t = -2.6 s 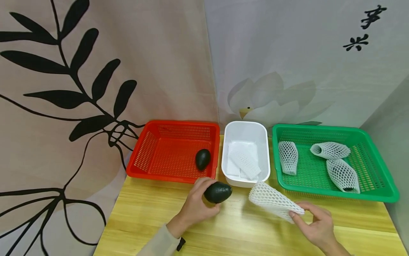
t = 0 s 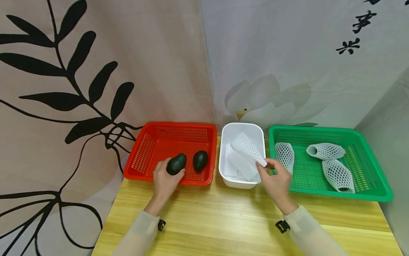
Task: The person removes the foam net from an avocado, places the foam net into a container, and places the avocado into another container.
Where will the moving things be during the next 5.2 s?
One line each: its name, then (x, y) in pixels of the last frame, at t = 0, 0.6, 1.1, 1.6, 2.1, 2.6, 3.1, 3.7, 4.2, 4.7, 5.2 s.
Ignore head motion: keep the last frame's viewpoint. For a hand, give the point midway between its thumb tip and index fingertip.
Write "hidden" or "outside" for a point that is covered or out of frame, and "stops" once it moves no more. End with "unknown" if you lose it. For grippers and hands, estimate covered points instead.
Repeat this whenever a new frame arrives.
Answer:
white foam net: (247, 151) (240, 153) (238, 157) (242, 162) stops
dark avocado: (285, 156) (285, 156) (285, 156) (285, 156) (285, 156) (285, 156) (285, 156) (283, 154) (283, 154) (287, 153) (292, 148)
right hand: (256, 163) (247, 160) (239, 165) (242, 165) (261, 155) (276, 145) (281, 143) (282, 155) (282, 155) (286, 152) (292, 145)

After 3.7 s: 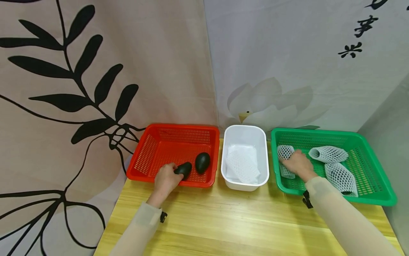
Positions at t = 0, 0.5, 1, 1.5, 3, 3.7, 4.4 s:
dark avocado: (286, 156) (285, 156) (289, 155) (294, 151) (283, 172) (271, 192) (259, 203)
white foam net: (286, 160) (285, 159) (289, 159) (294, 155) (283, 174) (272, 193) (260, 204)
left hand: (177, 172) (177, 172) (178, 171) (181, 167) (203, 174) (217, 188) (229, 204)
right hand: (284, 157) (284, 157) (288, 154) (295, 148) (282, 173) (269, 193) (258, 205)

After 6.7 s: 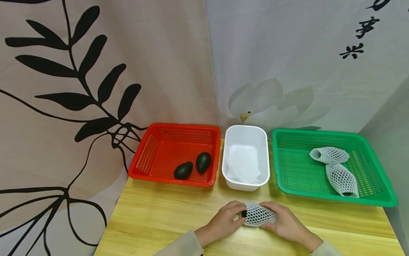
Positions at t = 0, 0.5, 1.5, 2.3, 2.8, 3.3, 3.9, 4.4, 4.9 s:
dark avocado: (254, 215) (251, 215) (245, 216) (240, 213) (235, 208) (224, 199) (200, 180) (184, 168) (174, 165)
white foam net: (258, 215) (260, 215) (258, 216) (261, 215) (264, 212) (262, 205) (263, 187) (262, 166) (261, 149)
left hand: (243, 214) (245, 215) (241, 215) (239, 214) (231, 210) (219, 201) (196, 181) (181, 171) (172, 166)
right hand: (255, 214) (256, 214) (257, 215) (261, 214) (265, 212) (267, 206) (269, 188) (265, 168) (262, 153)

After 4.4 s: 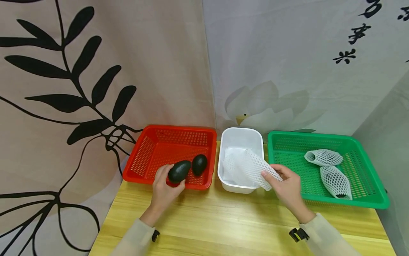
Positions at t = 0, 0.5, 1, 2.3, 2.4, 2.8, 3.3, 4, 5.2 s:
dark avocado: (180, 171) (169, 167) (165, 167) (163, 169) (163, 169) (164, 169) (168, 169) stops
white foam net: (258, 169) (257, 152) (252, 150) (247, 157) stops
left hand: (176, 173) (168, 169) (163, 167) (161, 169) (161, 169) (160, 170) (160, 169) (160, 169) (165, 173)
right hand: (261, 171) (258, 156) (253, 153) (245, 155) (245, 156) (253, 157) (278, 159) (307, 161) (327, 175)

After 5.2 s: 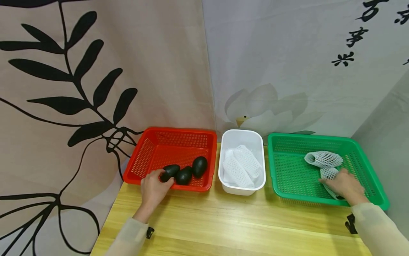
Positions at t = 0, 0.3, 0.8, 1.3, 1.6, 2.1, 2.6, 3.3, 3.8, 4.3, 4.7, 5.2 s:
dark avocado: (331, 178) (330, 178) (332, 173) (332, 169) (329, 169) (319, 171) (310, 173) (295, 181) (284, 186) (272, 196) (264, 204) (253, 212)
white foam net: (330, 179) (330, 178) (332, 174) (331, 169) (327, 168) (317, 170) (308, 173) (292, 179) (282, 185) (270, 195) (262, 204) (251, 211)
left hand: (166, 175) (170, 176) (177, 181) (182, 183) (185, 184) (190, 186) (196, 187) (204, 191) (209, 196) (216, 198) (220, 202) (225, 209)
right hand: (327, 176) (328, 180) (332, 176) (330, 171) (324, 169) (314, 171) (304, 173) (287, 180) (277, 186) (266, 196) (258, 204) (248, 211)

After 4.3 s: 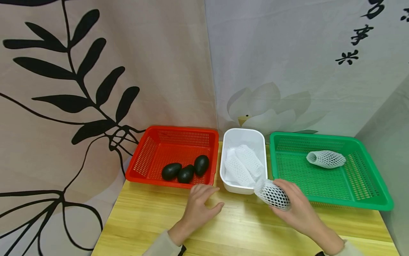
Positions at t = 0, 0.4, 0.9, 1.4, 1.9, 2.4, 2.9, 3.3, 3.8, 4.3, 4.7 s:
dark avocado: (274, 196) (266, 203) (254, 211) (249, 214) (248, 215) (251, 213) (252, 216) (247, 216) (244, 217) (241, 217) (236, 216)
white foam net: (272, 194) (264, 203) (253, 210) (247, 214) (246, 215) (251, 213) (254, 216) (254, 217) (253, 218) stops
left hand: (218, 197) (222, 201) (226, 207) (228, 211) (229, 211) (231, 210) (236, 212) (238, 216) (240, 220) (237, 218) (233, 215)
right hand: (268, 195) (260, 203) (250, 210) (245, 214) (243, 215) (251, 214) (255, 215) (255, 218) (253, 220) (255, 220) (257, 219)

